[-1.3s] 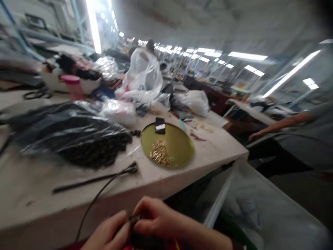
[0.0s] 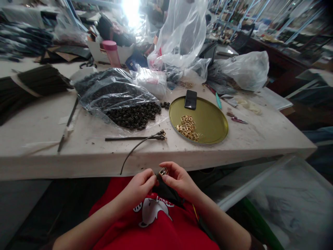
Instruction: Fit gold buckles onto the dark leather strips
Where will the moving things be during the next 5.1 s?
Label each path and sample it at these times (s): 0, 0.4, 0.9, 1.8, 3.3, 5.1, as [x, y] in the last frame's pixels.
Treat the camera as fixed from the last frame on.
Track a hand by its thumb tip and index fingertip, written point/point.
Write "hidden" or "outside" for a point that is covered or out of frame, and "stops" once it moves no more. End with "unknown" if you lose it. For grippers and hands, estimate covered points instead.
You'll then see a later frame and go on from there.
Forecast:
dark leather strip with gold buckle: [160, 176] [156, 177] [156, 178] [158, 183] [158, 177] [14, 99]
pair of dark straps with gold buckles: [140, 140] [140, 140] [140, 140] [140, 140] [140, 140] outside
left hand: [158, 176]/[155, 185] [153, 177]/[148, 185] [152, 178]/[148, 185] [152, 183]/[147, 190] [154, 179]/[151, 188] [21, 107]/[22, 107]
right hand: [162, 177]/[160, 167] [161, 177]/[155, 170] [163, 177]/[155, 174] [161, 181]/[155, 181] [155, 182]/[156, 174] unknown

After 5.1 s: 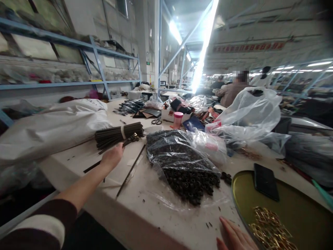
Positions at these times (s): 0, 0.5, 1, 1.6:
dark leather strip with gold buckle: [124, 144] [119, 157] stops
pair of dark straps with gold buckles: [104, 160] [119, 159] stops
plain dark leather strip: [131, 171] [131, 167] [152, 206] outside
left hand: [125, 150]/[124, 149] [139, 157]/[137, 158] unknown

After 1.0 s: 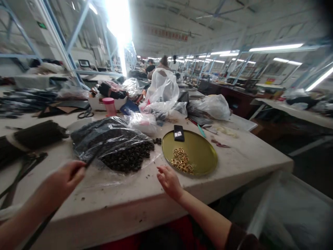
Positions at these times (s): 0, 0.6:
plain dark leather strip: [88, 200] [160, 233]
right hand: [159, 176]/[157, 169] [179, 186]/[174, 188]

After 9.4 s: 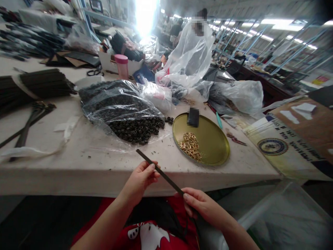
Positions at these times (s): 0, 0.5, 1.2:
plain dark leather strip: [169, 181] [156, 182] [167, 186]
left hand: [158, 166]/[157, 164] [151, 180]/[151, 173] [155, 188]/[153, 180]
right hand: [183, 194]/[176, 197] [205, 187]/[202, 184] [207, 184]/[205, 182]

